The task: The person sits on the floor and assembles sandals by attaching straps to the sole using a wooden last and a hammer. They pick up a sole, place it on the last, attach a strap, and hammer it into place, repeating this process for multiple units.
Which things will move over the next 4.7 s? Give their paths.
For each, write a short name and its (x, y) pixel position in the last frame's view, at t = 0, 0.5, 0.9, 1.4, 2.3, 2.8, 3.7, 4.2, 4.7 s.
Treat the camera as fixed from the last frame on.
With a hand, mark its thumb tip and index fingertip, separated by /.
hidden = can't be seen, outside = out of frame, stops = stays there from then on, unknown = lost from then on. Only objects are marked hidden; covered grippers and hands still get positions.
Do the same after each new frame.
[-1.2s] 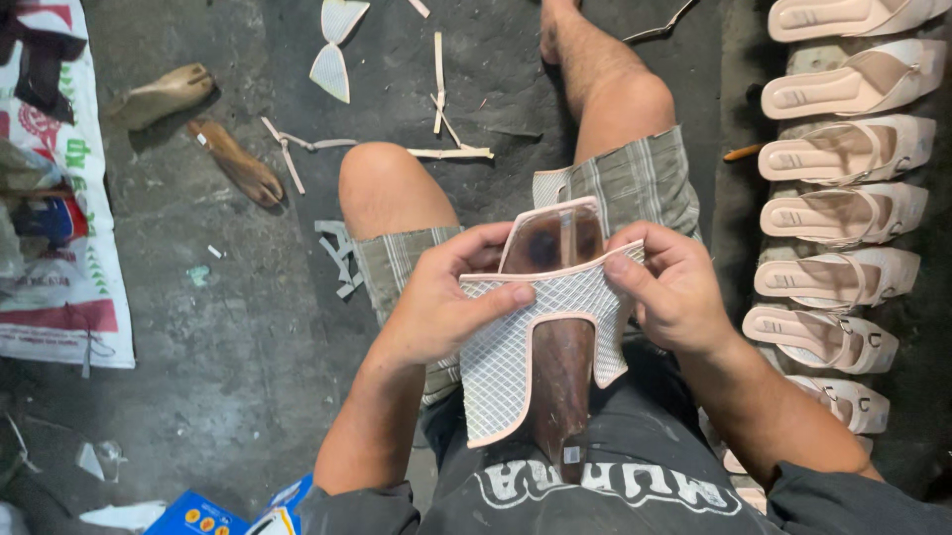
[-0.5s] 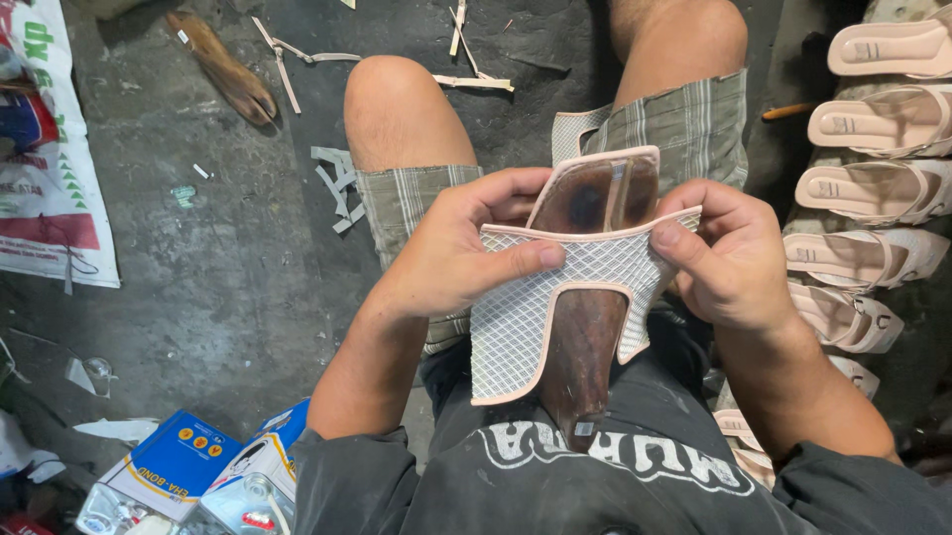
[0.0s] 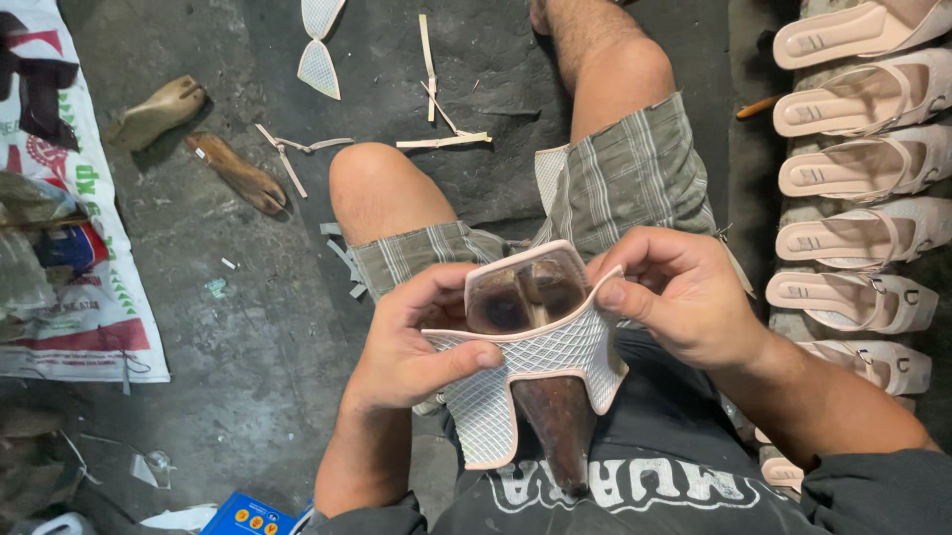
white mesh sandal strap with pink trim: (533, 355) (508, 352) (501, 335) (500, 354) (498, 352) (495, 352) (477, 313) (600, 302) (471, 285)
brown wooden last with pink-edged sole: (546, 386) (525, 383) (510, 382) (509, 399) (507, 396) (506, 398) (485, 381) (591, 368) (468, 350)
left hand: (492, 357)/(492, 279) (459, 356)/(455, 278) (434, 339)/(420, 267) (441, 353)/(432, 281) (443, 358)/(436, 286) (437, 356)/(432, 285) (384, 308)/(374, 243) unknown
right hand: (611, 291)/(603, 284) (569, 287)/(569, 263) (558, 283)/(542, 271) (548, 295)/(534, 285) (547, 300)/(537, 291) (547, 300)/(534, 290) (568, 278)/(549, 266) (620, 254)/(607, 245) (623, 271)/(591, 252)

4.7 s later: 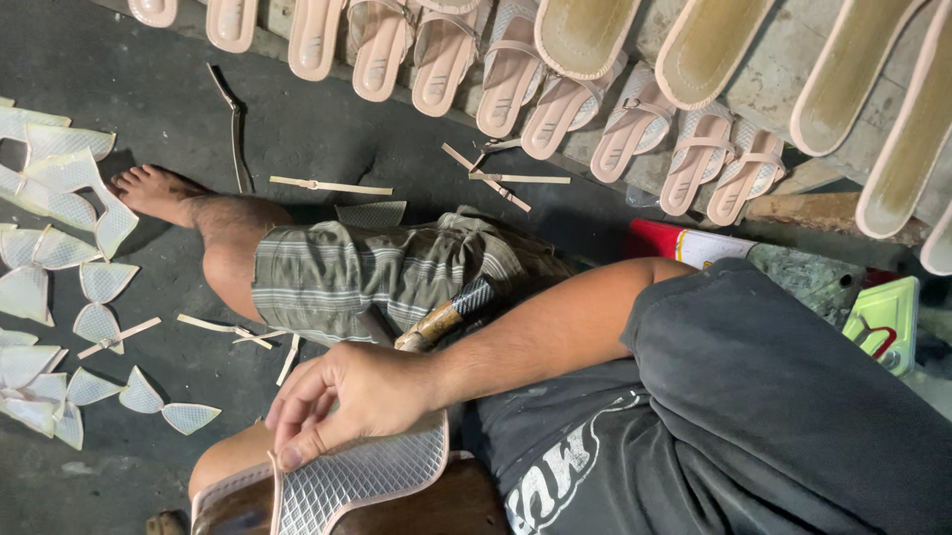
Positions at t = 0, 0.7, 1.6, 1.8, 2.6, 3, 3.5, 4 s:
white mesh sandal strap with pink trim: (335, 483) (335, 531) (385, 496) (395, 490) (374, 416) (379, 426) (416, 427) (346, 466)
brown wooden last with pink-edged sole: (387, 514) (378, 529) (413, 525) (416, 530) (435, 402) (436, 420) (459, 444) (379, 479)
left hand: (326, 519)/(298, 499) (333, 522)/(270, 486) (335, 488)/(333, 431) (330, 494)/(338, 349) (431, 492)/(435, 478) (436, 494)/(442, 483) (468, 483)/(462, 457) (399, 534)/(367, 414)
right hand: (295, 466)/(285, 460) (319, 527)/(276, 457) (350, 500)/(330, 449) (354, 502)/(339, 452) (321, 368)/(333, 335) (328, 387)/(337, 349) (373, 390)/(336, 371) (279, 493)/(289, 420)

